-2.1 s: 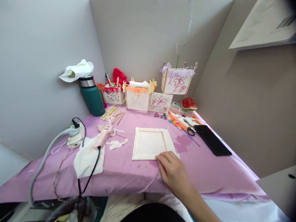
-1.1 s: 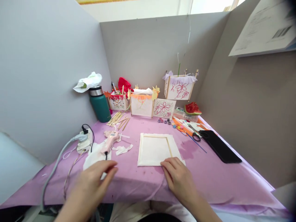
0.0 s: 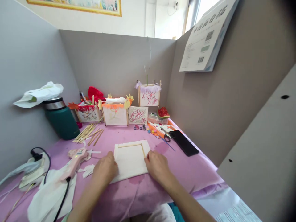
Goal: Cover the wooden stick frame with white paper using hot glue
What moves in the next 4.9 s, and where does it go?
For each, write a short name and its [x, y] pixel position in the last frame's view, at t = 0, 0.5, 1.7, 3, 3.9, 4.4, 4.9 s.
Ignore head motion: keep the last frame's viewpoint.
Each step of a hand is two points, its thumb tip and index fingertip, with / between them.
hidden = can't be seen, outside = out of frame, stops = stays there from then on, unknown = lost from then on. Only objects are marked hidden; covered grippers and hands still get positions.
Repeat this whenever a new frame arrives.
black-handled scissors: [165, 136] [165, 136] [176, 160] [172, 162] stops
left hand: [112, 162]/[113, 160] [113, 169]/[113, 164] [130, 181]/[134, 185] [111, 165]/[112, 163] [117, 148]/[121, 147] [105, 188]/[110, 187] [113, 189]/[113, 182]
right hand: [149, 158]/[149, 160] [144, 148]/[143, 146] [181, 165]/[179, 158] [152, 144]/[151, 142] [159, 164]/[158, 164] [152, 177]/[149, 180] [146, 182]/[146, 172]

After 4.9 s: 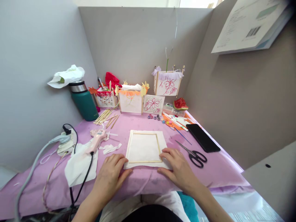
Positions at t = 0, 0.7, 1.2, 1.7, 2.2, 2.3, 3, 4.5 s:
left hand: [129, 168]/[129, 162] [131, 168]/[132, 163] [157, 162]/[159, 162] [158, 162]/[160, 163] [159, 161]/[160, 164] stops
right hand: [160, 168]/[161, 159] [164, 169]/[163, 164] [162, 152]/[165, 157] [164, 139]/[163, 142] [157, 132]/[158, 128] [156, 132]/[158, 128] [155, 133]/[155, 134] unknown

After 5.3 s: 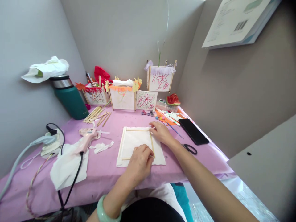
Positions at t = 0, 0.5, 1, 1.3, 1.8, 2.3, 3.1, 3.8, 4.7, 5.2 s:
wooden stick frame with white paper: [138, 142] [139, 142] [139, 142] [139, 142] [138, 143] [139, 146] [143, 146] [144, 145] [141, 145] [140, 143]
pink hot glue gun: [87, 139] [87, 139] [87, 139] [87, 139] [87, 139] [87, 139] [87, 139] [87, 139] [87, 139] [89, 130]
left hand: [151, 157]/[153, 157] [149, 156]/[151, 158] [149, 156]/[152, 159] [148, 156]/[152, 160] [148, 157]/[153, 156] [119, 168]/[123, 165] [138, 150]/[140, 141] [141, 149]/[140, 138] [134, 129]/[131, 125] [96, 139]/[93, 137]
right hand: [151, 129]/[150, 128] [154, 150]/[157, 155] [154, 150]/[156, 153] [154, 150]/[156, 155] [154, 148]/[156, 155] [164, 169]/[160, 170] [164, 163]/[159, 166] [163, 149]/[163, 148] [153, 127]/[154, 124] [159, 142]/[158, 140]

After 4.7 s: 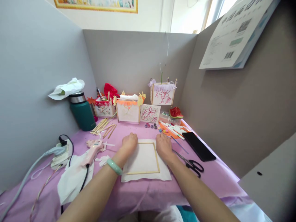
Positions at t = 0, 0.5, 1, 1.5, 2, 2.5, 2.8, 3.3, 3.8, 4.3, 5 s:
pink hot glue gun: [93, 151] [96, 142] [80, 139] [109, 171] [145, 175] [146, 175] [145, 175] [145, 176] [143, 176] [136, 178] [123, 181]
left hand: [138, 142]/[135, 138] [102, 151]/[99, 149] [82, 143]/[74, 141] [113, 181]/[113, 185] [152, 185]/[144, 199] [153, 183]/[145, 201] [152, 184]/[144, 202] [152, 185]/[143, 203] [150, 186]/[141, 206] [143, 187]/[132, 209] [131, 189]/[118, 216]
right hand: [156, 140]/[158, 137] [163, 156]/[162, 155] [164, 157]/[163, 157] [164, 158]/[163, 158] [167, 162]/[165, 162] stops

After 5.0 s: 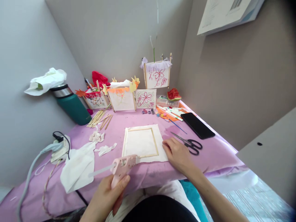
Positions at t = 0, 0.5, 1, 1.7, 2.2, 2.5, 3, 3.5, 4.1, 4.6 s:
pink hot glue gun: [122, 166] [114, 166] [108, 168] [102, 170] [101, 171] [102, 171] [103, 170] [109, 170] [88, 142] [80, 148]
left hand: [129, 174]/[119, 197] [121, 174]/[113, 195] [117, 177]/[105, 202] [110, 179]/[93, 211] [109, 180]/[90, 212] [110, 181]/[92, 212] [112, 179]/[103, 201] [113, 184]/[112, 173] [85, 151]/[77, 148] [103, 160]/[102, 157]
right hand: [165, 144]/[163, 145] [165, 144]/[163, 145] [165, 144]/[163, 145] [165, 144]/[163, 145] [165, 145]/[164, 145] [165, 145]/[163, 145] [164, 145]/[163, 145] [165, 145]/[164, 145] [165, 145]/[163, 145] [158, 158]/[156, 156]

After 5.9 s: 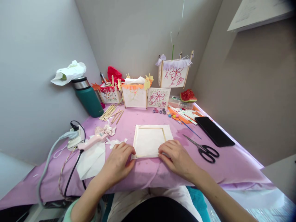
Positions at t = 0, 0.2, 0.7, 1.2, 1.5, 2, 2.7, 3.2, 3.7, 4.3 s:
left hand: [131, 159]/[135, 157] [132, 157]/[134, 158] [132, 152]/[134, 156] [133, 152]/[132, 152] [135, 153]/[136, 157] [135, 156]/[136, 159] [135, 156]/[139, 156] [138, 160]/[146, 154] [149, 159]/[151, 157] [133, 157]/[139, 153]
right hand: [160, 153]/[161, 156] [160, 153]/[161, 155] [161, 150]/[161, 155] [160, 150]/[162, 154] [159, 150]/[160, 154] [174, 152]/[176, 153] [163, 164]/[158, 156] [161, 162]/[154, 156] [156, 161]/[150, 156] [159, 158]/[153, 154]

